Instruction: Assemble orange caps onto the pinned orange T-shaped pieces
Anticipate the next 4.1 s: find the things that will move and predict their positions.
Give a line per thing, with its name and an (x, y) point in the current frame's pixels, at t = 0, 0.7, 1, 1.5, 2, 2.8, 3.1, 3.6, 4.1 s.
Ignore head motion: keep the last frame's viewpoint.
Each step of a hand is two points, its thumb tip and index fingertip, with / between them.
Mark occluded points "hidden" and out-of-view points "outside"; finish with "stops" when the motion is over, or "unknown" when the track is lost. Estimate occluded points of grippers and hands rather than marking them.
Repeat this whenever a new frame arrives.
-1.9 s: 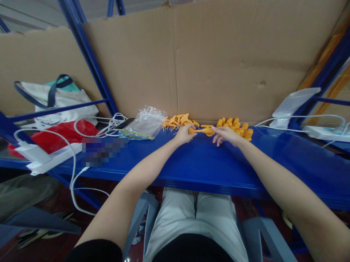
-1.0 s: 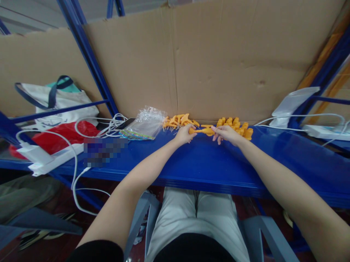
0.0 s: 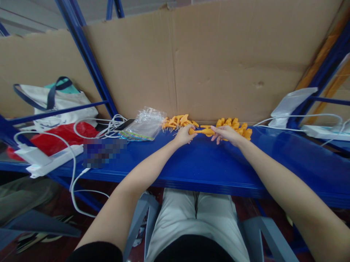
orange T-shaped piece with cap: (202, 132) (203, 132) (202, 130) (212, 124) (212, 130) stops
left hand: (197, 134)/(196, 130) (196, 135)/(196, 130) (195, 132)/(195, 124) (194, 134)/(196, 129) (194, 135)/(197, 135) (195, 136)/(197, 138) (195, 137)/(197, 138) (195, 136)/(197, 137) (194, 128)/(197, 127)
right hand: (209, 126)/(210, 136) (208, 125)/(211, 135) (207, 128)/(209, 128) (216, 129)/(214, 126) (214, 134)/(210, 130) (224, 127)/(224, 128) (226, 131)/(228, 130) (221, 136)/(223, 131) (221, 136)/(222, 132)

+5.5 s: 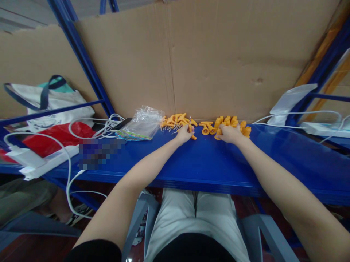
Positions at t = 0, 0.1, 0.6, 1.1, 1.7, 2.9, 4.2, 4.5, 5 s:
orange cap: (219, 132) (219, 132) (215, 132) (215, 131) (213, 132) (211, 132) (209, 130) stops
left hand: (193, 132)/(194, 130) (193, 133)/(193, 132) (195, 134)/(190, 134) (194, 132)/(193, 131) (190, 132)/(194, 128) (196, 135)/(196, 126) (193, 134)/(191, 124) stops
right hand: (217, 135)/(218, 130) (216, 135)/(218, 130) (213, 135)/(214, 130) (213, 134)/(212, 131) (214, 135)/(212, 131) (211, 133)/(206, 128) (210, 130)/(208, 127) (211, 129)/(210, 132) (208, 131)/(209, 127)

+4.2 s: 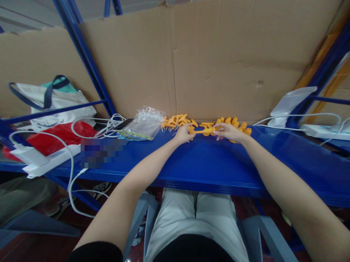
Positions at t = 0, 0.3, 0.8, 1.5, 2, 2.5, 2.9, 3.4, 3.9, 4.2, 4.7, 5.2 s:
orange T-shaped piece with pin: (193, 131) (193, 132) (193, 131) (193, 131) (194, 130) (193, 131) (193, 131) (193, 130) (193, 130) (193, 129) (193, 126) (202, 119)
orange cap: (209, 131) (209, 131) (209, 131) (210, 131) (209, 130) (210, 131) (207, 131) (208, 130) (208, 131) (208, 131) (208, 128) (214, 120)
left hand: (194, 135)/(192, 125) (195, 135)/(193, 126) (194, 134)/(192, 124) (196, 135)/(194, 125) (196, 135)/(194, 125) (196, 135)/(195, 125) (195, 134)/(193, 125) (195, 134)/(193, 123) (195, 134)/(194, 123) (195, 133)/(193, 122) (192, 132)/(191, 120) (196, 136)/(199, 130)
right hand: (211, 130)/(209, 128) (212, 130)/(210, 133) (208, 131)/(210, 128) (211, 124)/(212, 135) (209, 124)/(211, 133) (209, 124)/(212, 135) (208, 129)/(208, 131) (208, 128)/(210, 134) (207, 125)/(209, 135) (209, 125)/(209, 134) (208, 122)/(211, 131) (215, 116)/(218, 117)

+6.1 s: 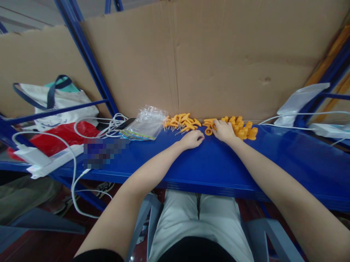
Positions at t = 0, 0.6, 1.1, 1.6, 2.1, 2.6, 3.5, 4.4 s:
orange T-shaped piece with cap: (208, 130) (207, 129) (205, 129) (203, 128) stops
left hand: (202, 138)/(204, 140) (203, 140)/(206, 134) stops
right hand: (213, 128)/(213, 125) (213, 130)/(212, 131) (213, 132)/(208, 129) (211, 133)/(205, 128) (210, 132)/(204, 126) (209, 133)/(206, 127) (235, 121)/(237, 121) unknown

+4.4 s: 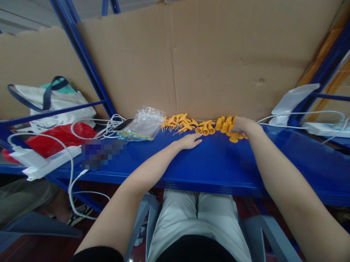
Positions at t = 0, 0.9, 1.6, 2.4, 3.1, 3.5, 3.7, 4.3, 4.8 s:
orange T-shaped piece with pin: hidden hidden hidden (182, 129) (185, 137) (186, 128) (188, 127) (187, 126) (189, 128)
orange cap: hidden (219, 131) (219, 126) (218, 126) (217, 126) (217, 127) (214, 127) (212, 125) (210, 128)
left hand: (201, 141)/(203, 135) (196, 134)/(198, 135) (189, 125)/(190, 125) (186, 130)/(181, 132) (180, 140)/(183, 141) (182, 128)/(184, 127) (184, 128)/(186, 126) (184, 127)/(187, 125) (187, 129)/(190, 127)

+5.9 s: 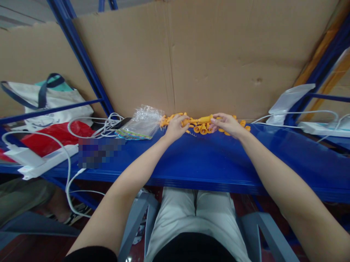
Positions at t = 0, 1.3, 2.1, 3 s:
orange T-shaped piece with pin: (188, 122) (187, 121) (188, 122) (187, 129)
orange cap: (205, 119) (204, 119) (204, 119) (203, 129)
left hand: (187, 123)/(189, 119) (186, 123)/(188, 119) (188, 124)/(189, 120) (188, 131)/(190, 127)
right hand: (207, 118)/(209, 119) (205, 119)/(207, 118) (205, 118)/(209, 117) (202, 130)/(208, 133)

